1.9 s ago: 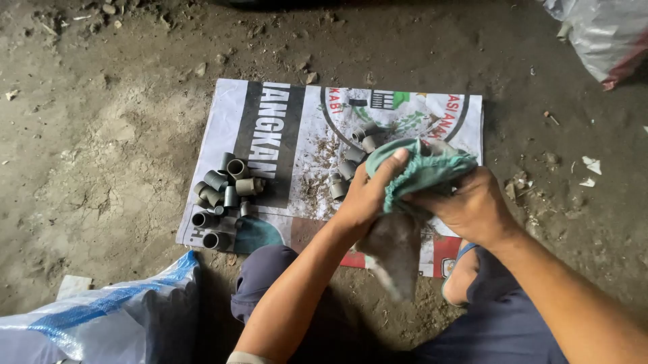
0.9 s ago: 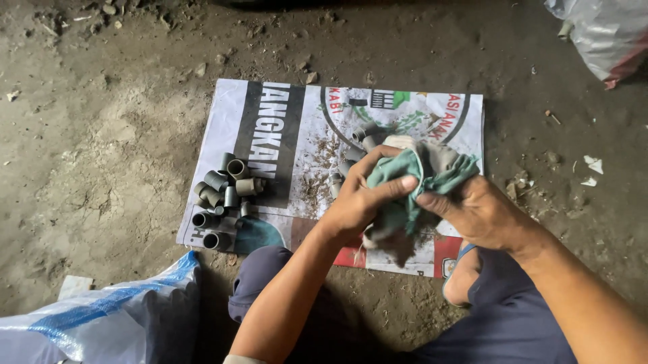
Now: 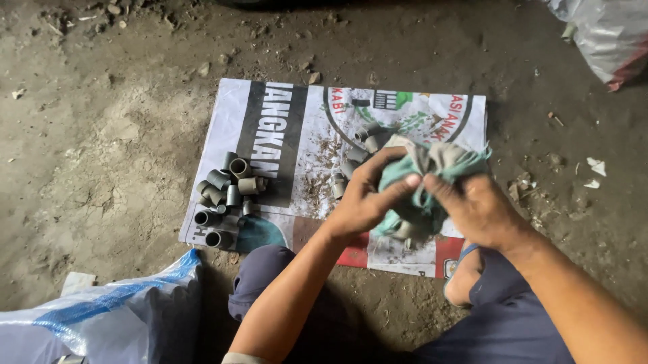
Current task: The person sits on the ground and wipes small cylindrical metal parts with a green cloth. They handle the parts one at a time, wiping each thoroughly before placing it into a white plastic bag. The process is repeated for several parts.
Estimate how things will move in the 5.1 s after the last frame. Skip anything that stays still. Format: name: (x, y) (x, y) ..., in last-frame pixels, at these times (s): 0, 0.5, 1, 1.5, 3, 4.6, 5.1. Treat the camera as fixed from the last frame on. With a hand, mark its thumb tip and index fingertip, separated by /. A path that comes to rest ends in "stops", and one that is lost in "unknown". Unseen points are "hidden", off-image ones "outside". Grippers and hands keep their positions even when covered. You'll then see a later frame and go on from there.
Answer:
green cloth: (423, 185) (425, 184) (397, 173) (399, 201) (462, 172) hidden hidden
gray threaded pipe fitting: hidden hidden hidden hidden (487, 162) (349, 241) (376, 263)
left hand: (425, 180)/(422, 156) (414, 166)/(415, 160) (436, 202)/(430, 162) (407, 162)/(407, 158) (410, 183)/(404, 158) (352, 255)/(354, 216) (358, 261)/(391, 239)
right hand: (401, 168)/(410, 181) (439, 163)/(449, 205) (439, 126)/(425, 169) (393, 195)/(391, 232) (553, 104)/(518, 146) unknown

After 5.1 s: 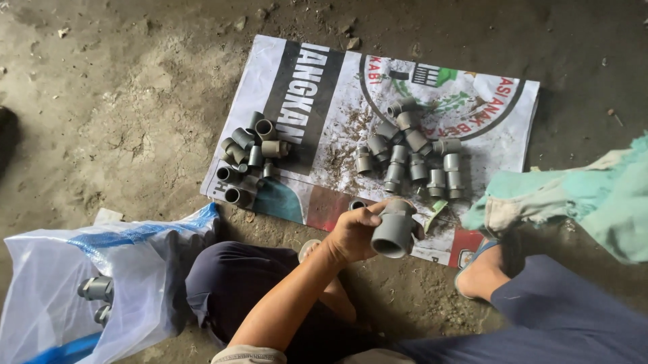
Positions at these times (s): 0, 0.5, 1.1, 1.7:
green cloth: hidden (561, 214) (434, 244) (479, 233)
gray threaded pipe fitting: (395, 230) (387, 206) (423, 232) (416, 211)
left hand: (376, 225)/(414, 208) (379, 188)/(406, 202) (420, 231)/(415, 213) (400, 220)/(401, 195)

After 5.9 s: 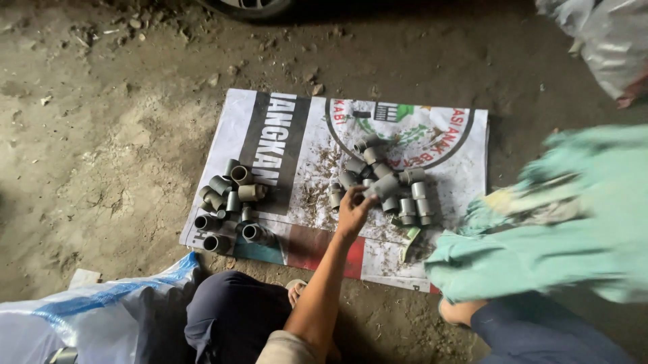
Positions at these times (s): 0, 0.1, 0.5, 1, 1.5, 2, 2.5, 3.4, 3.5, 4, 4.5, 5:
green cloth: hidden (563, 235) (426, 211) (411, 193) (390, 201) (397, 180) (399, 244) (386, 200) (428, 185) (488, 175) (409, 231) (389, 249)
gray threaded pipe fitting: (383, 188) (393, 178) hidden hidden hidden hidden hidden (367, 146) (362, 142) (379, 172) (387, 191) (375, 184)
left hand: (377, 195)/(369, 189) (373, 176)/(377, 174) (412, 149)/(421, 144) (392, 174)/(392, 180) (385, 168)/(381, 165) (386, 167)/(383, 172) (399, 192)/(400, 193) (348, 156)/(356, 163) (338, 155)/(341, 169) (350, 154)/(358, 170) (364, 162)/(377, 175) (398, 198)/(381, 134)

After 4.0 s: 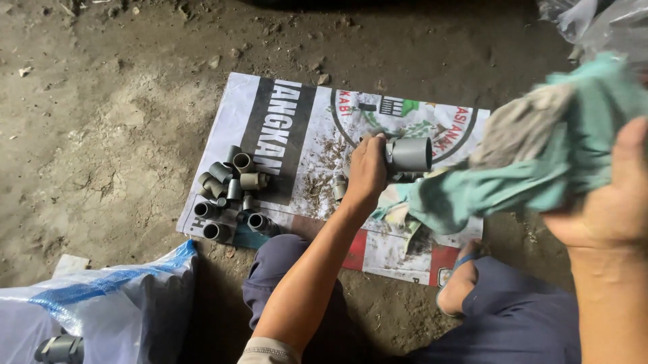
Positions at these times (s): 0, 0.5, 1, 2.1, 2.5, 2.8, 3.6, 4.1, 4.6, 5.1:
green cloth: (532, 157) (436, 214) (423, 228) (429, 230) (429, 210) (435, 195) (420, 209) (423, 203) (423, 197) (406, 174)
gray threaded pipe fitting: (407, 155) (414, 174) (411, 164) (380, 155) (398, 162) (397, 153) (397, 160) (395, 166) (399, 160) (379, 154)
left hand: (378, 136)/(385, 152) (392, 144)/(404, 158) (436, 178)/(418, 115) (372, 136)/(381, 135) (385, 132)/(398, 139) (405, 144)/(404, 130) (403, 152)/(408, 140) (398, 151)/(404, 142) (418, 148)/(418, 140) (388, 138)/(394, 145)
right hand: (636, 123)/(577, 83) (426, 218)/(411, 202) (431, 170)/(415, 212) (457, 202)/(435, 200) (427, 204)/(429, 197) (400, 171)/(413, 181) (407, 164)/(416, 183) (399, 178)/(417, 189) (405, 188)/(434, 177) (388, 173)/(404, 187)

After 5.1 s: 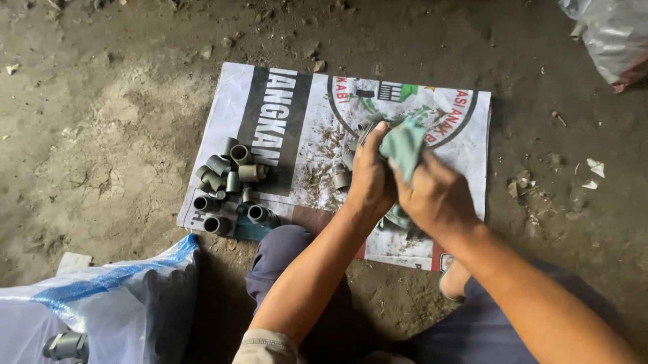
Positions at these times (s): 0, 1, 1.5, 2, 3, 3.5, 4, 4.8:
green cloth: (405, 162) (406, 192) (405, 204) (419, 166) (400, 185) (452, 174) (442, 191) (422, 230)
gray threaded pipe fitting: (377, 142) (389, 160) (394, 161) (390, 149) (395, 161) (398, 167) (413, 171) (417, 192)
left hand: (386, 125)/(393, 133) (380, 151)/(399, 142) (397, 146)/(412, 140) (414, 137)/(415, 111) (380, 126)/(400, 106) (359, 115)/(425, 134) (418, 141)/(432, 122) (417, 160)/(406, 182)
right hand: (387, 161)/(403, 175) (377, 178)/(411, 163) (378, 199)/(399, 170) (398, 178)/(414, 155) (389, 165)/(415, 173) (486, 130)/(502, 165) (435, 169)/(442, 150) (425, 213)/(438, 224)

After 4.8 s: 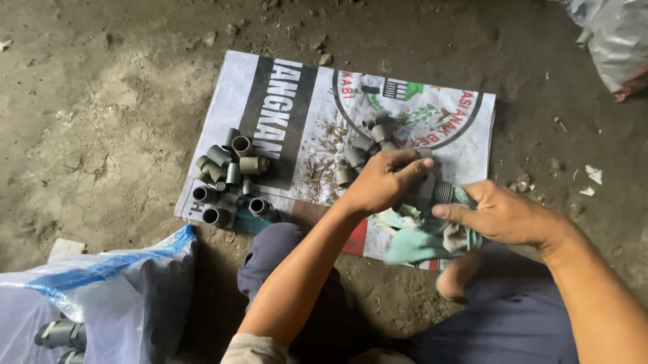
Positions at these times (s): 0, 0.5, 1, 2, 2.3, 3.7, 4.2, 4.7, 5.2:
green cloth: (430, 231) (488, 174) (416, 211) (494, 173) (496, 181) (428, 221) (466, 177) (435, 213) (479, 197)
gray threaded pipe fitting: (427, 192) (441, 159) (373, 123) (451, 159) (468, 169) (427, 169) (418, 149) (429, 184) (462, 175)
left hand: (431, 160)/(418, 182) (422, 134)/(426, 155) (353, 98)/(385, 108) (450, 148)/(443, 153) (473, 196)/(459, 148) (443, 161)/(434, 158) (386, 124)/(404, 147) (424, 159)/(436, 181) (467, 169)/(467, 199)
right hand: (434, 213)/(446, 225) (516, 130)/(512, 157) (430, 194)/(448, 209) (480, 174)/(515, 118) (482, 187)/(486, 154) (435, 214)/(423, 156) (469, 159)/(500, 123) (432, 215)/(431, 149) (488, 152)/(480, 142)

